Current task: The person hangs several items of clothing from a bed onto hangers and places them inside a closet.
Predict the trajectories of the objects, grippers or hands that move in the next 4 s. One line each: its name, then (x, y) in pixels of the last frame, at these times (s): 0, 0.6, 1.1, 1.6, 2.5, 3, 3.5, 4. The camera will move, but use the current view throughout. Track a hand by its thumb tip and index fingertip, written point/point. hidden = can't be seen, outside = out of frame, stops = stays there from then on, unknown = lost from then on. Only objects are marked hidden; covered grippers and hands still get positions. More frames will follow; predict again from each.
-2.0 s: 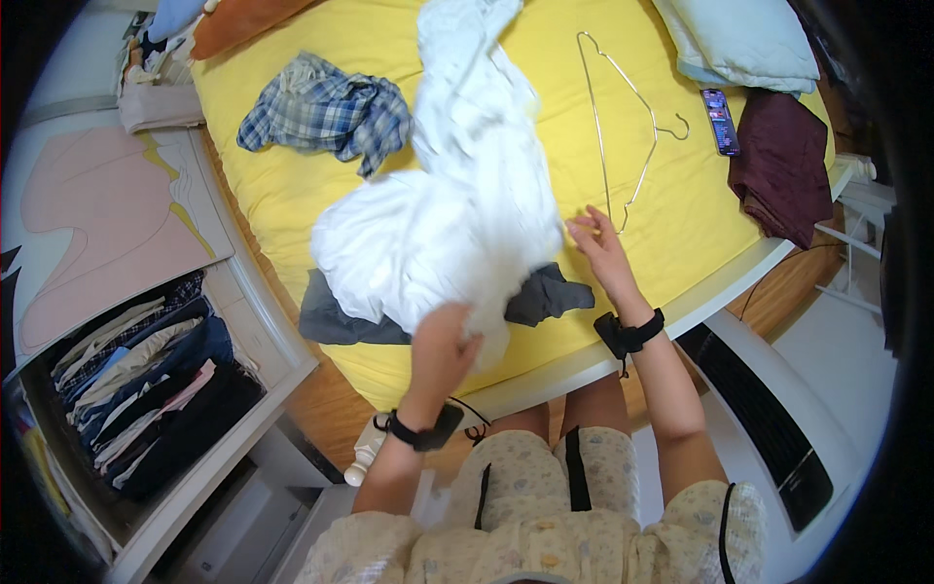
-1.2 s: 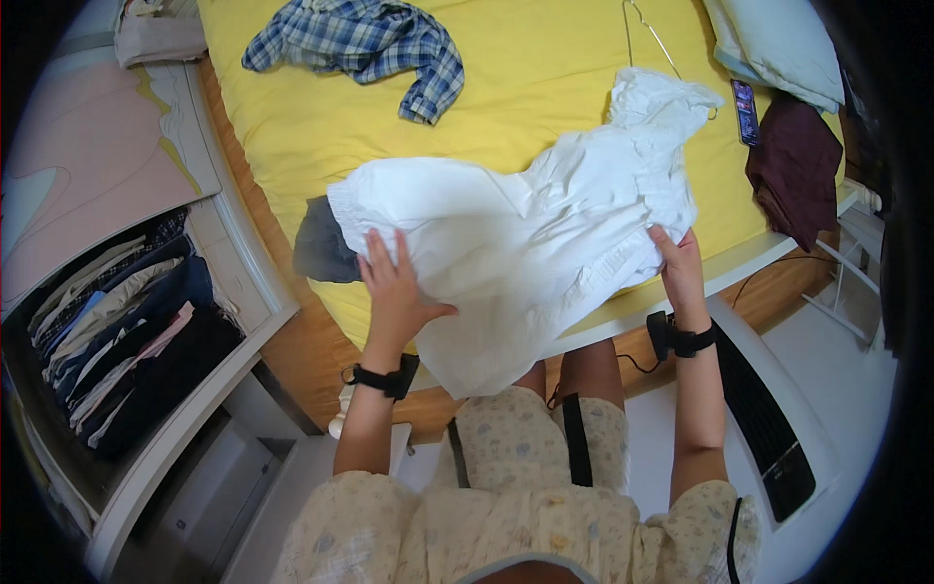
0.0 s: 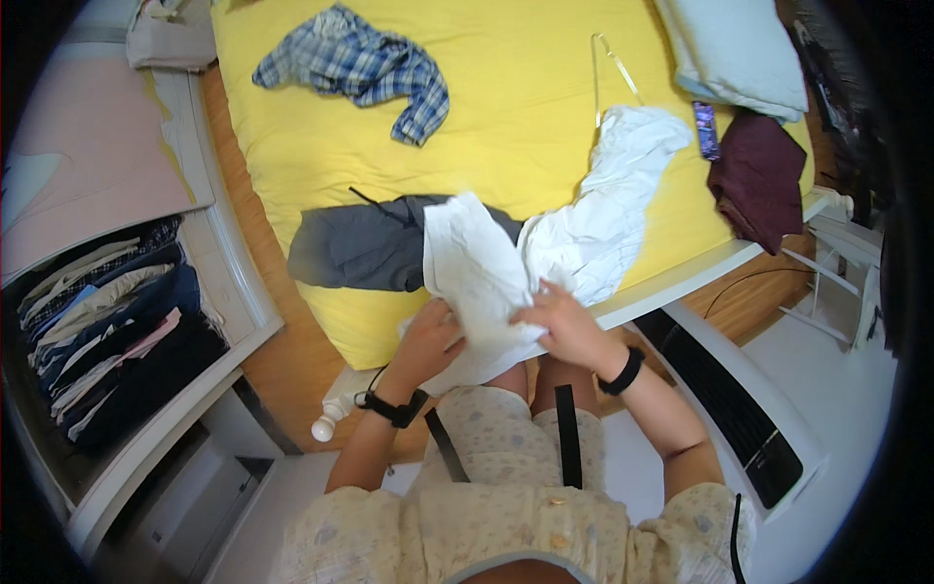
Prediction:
white trousers: (525, 270) (612, 475) (639, 560) (630, 578) outside (571, 463) (517, 226) (516, 223)
metal wire hanger: (616, 80) (616, 80) (616, 80) (616, 80) (616, 80) (616, 80) (616, 80) (622, 118)
left hand: (459, 339)/(467, 320) (591, 498)/(629, 465) (627, 553)/(648, 551) outside outside (393, 402)/(392, 362) (415, 120)/(415, 116) (422, 155)/(410, 153)
right hand: (539, 333)/(518, 321) (639, 528)/(630, 516) (686, 552)/(681, 547) (690, 556)/(713, 552) outside (741, 361)/(742, 324) (633, 136)/(643, 151) (618, 170)/(623, 176)

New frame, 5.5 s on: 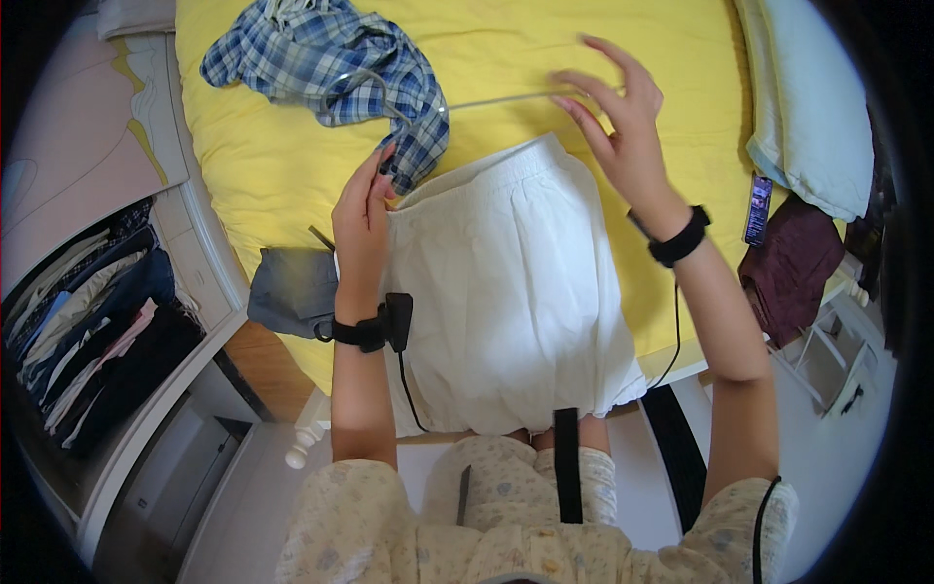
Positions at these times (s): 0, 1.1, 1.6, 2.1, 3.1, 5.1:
white trousers: (504, 285) (493, 294) (489, 286) (501, 288) (481, 301) (656, 381)
blue plaid shirt: (328, 66) (328, 66) (328, 66) (328, 66) (287, 103) (381, 470)
metal wire hanger: (430, 124) (436, 107) (393, 144) (443, 162) (484, 159) (489, 154)
left hand: (378, 184)/(382, 161) (410, 91)/(406, 83) (364, 148)/(367, 158) (429, 165)/(424, 159) (259, 212)/(261, 198) outside/(416, 574)
right hand: (564, 110)/(564, 98) (527, 177)/(526, 162) (559, 168)/(560, 158) (535, 160)/(540, 125) (558, 216)/(554, 200) (438, 379)/(398, 387)

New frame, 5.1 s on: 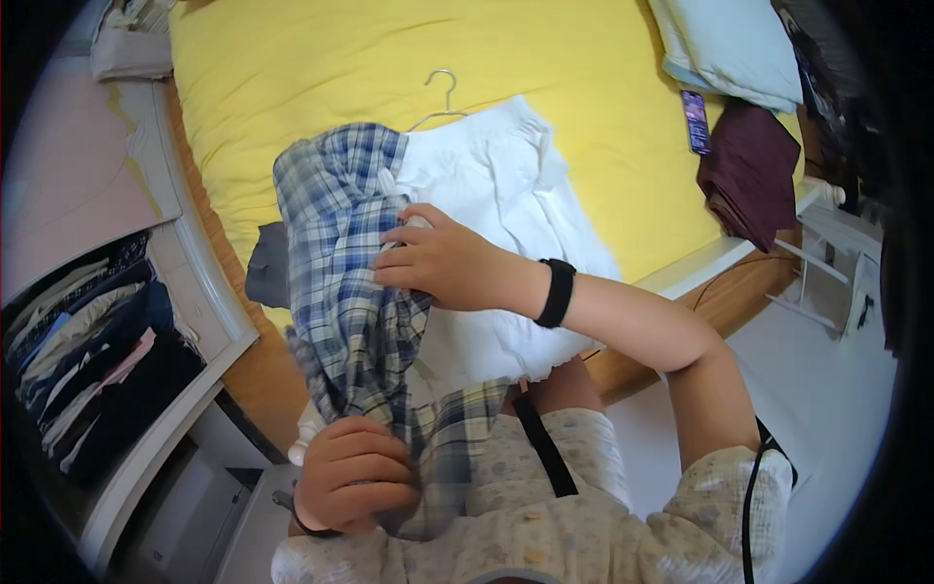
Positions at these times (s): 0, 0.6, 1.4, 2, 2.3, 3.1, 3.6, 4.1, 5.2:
white trousers: (496, 219) (496, 219) (496, 219) (496, 219) (496, 219) (488, 258) (477, 256) (469, 260) (515, 320)
blue plaid shirt: (358, 285) (544, 198) (552, 150) (544, 122) (468, 122) (360, 135) (318, 125) (285, 142) (449, 137)
metal wire hanger: (445, 112) (445, 112) hidden hidden hidden (446, 111) (442, 121) (422, 142) hidden
left hand: (407, 509)/(414, 489) (437, 376)/(436, 346) (500, 315)/(497, 305) (490, 197)/(494, 188) (434, 182)/(438, 171) (347, 123)/(351, 112) (289, 168)/(293, 150) (253, 207)/(255, 183) (456, 231)/(457, 207)
right hand: (423, 280)/(385, 283) (528, 335)/(538, 338) (559, 333)/(569, 329) (503, 413)/(511, 402) (495, 260)/(480, 233) (485, 127)/(492, 109) (477, 147)/(475, 137) (472, 161)/(460, 151) (507, 211)/(489, 171)

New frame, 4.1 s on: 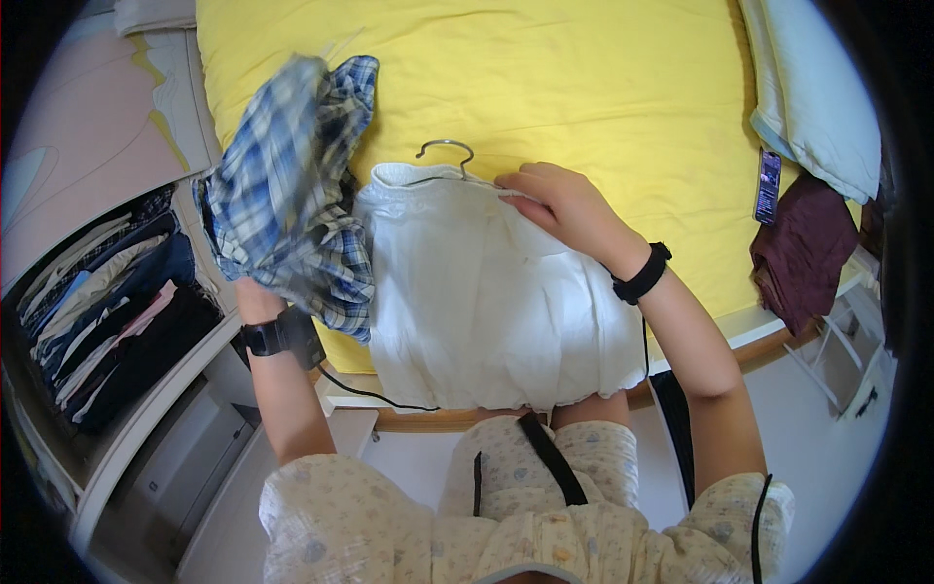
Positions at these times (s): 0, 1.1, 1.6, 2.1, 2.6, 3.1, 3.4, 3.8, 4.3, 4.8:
white trousers: (496, 292) (531, 362) (514, 349) (540, 372) (472, 381) (483, 387) (437, 380) (449, 389) (514, 458) outside
blue plaid shirt: (292, 190) (489, 213) (478, 208) (513, 240) (521, 263) (519, 282) (516, 293) (547, 310) (567, 486) outside
metal wire hanger: (461, 175) hidden hidden hidden (568, 324) (551, 349) (564, 363) (572, 369) (571, 492) outside
left hand: (264, 238)/(266, 207) (485, 298)/(490, 267) (375, 245)/(348, 230) (447, 255)/(387, 214) (362, 271)/(343, 231) (389, 261)/(376, 237) (319, 264)/(311, 242) (380, 301)/(374, 247) (424, 481)/(440, 489) outside
right hand: (517, 202)/(504, 186) (545, 263)/(534, 217) (542, 257)/(532, 219) (610, 299)/(602, 260) (626, 324)/(625, 281) (614, 334)/(615, 287) (620, 347)/(624, 300) (622, 358)/(631, 307) (613, 522)/(639, 497) outside

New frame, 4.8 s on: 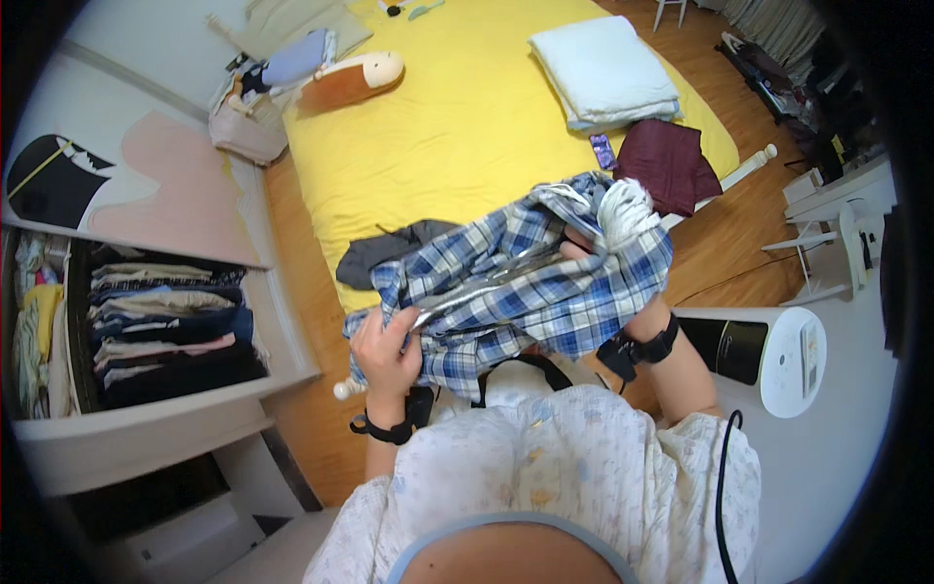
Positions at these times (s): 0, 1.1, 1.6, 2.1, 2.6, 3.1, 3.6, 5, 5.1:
white trousers: (489, 289) (542, 402) (494, 359) (440, 325) (416, 280) (443, 290) (441, 292) (411, 280) (392, 293)
blue plaid shirt: (518, 285) (564, 387) (501, 355) (463, 310) (427, 284) (458, 272) (455, 273) (426, 304) (408, 328)
metal wire hanger: (496, 282) (557, 390) (477, 340) (445, 312) (408, 258) (433, 257) (443, 286) (380, 213) (377, 208)
left hand: (410, 327)/(413, 312) (459, 455)/(460, 453) (400, 428)/(393, 429) (355, 378)/(350, 376) (326, 313)/(320, 306) (346, 301)/(343, 291) (358, 330)/(359, 312) (301, 330)/(295, 331) (297, 336)/(287, 337)
right hand: (608, 239)/(577, 224) (687, 298)/(676, 282) (634, 296)/(629, 283) (608, 237)/(581, 227) (568, 240)/(550, 229) (588, 266)/(556, 261) (612, 197)/(603, 218) (513, 143)/(491, 134) (449, 190)/(422, 174)

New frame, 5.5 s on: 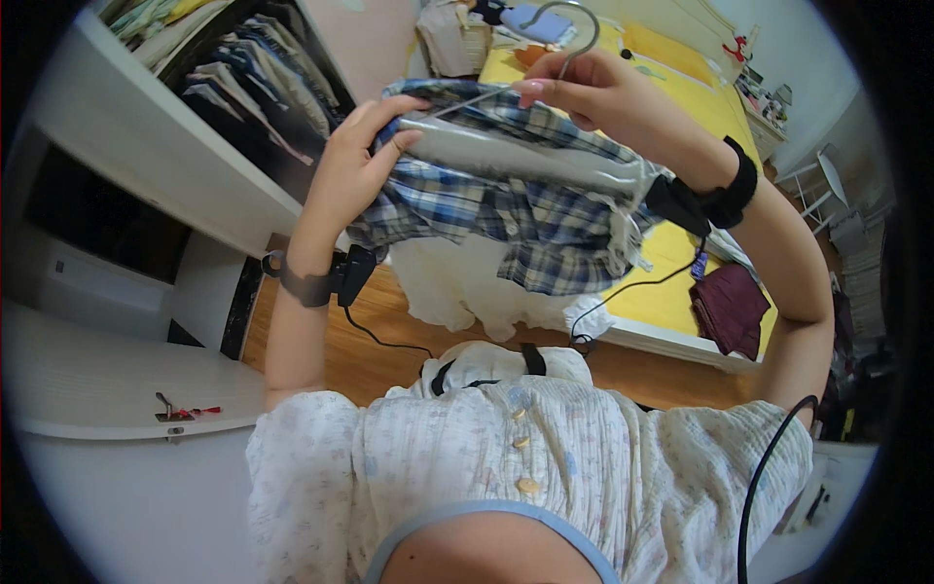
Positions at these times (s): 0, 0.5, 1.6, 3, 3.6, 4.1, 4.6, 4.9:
white trousers: (467, 263) (497, 311) (479, 301) (680, 530) (745, 554) outside outside outside
blue plaid shirt: (496, 204) (506, 216) (406, 227) (622, 551) outside (678, 580) outside outside
metal wire hanger: (540, 91) (713, 126) (599, 69) (766, 525) hidden (685, 579) outside outside
left hand: (412, 132)/(413, 106) (397, 223)/(407, 214) (261, 326)/(262, 294) (651, 467)/(655, 470) (678, 516)/(677, 514) outside outside outside
right hand: (524, 88)/(522, 96) outside/(592, 29) (558, 12)/(548, 44) (767, 549)/(756, 550) unknown

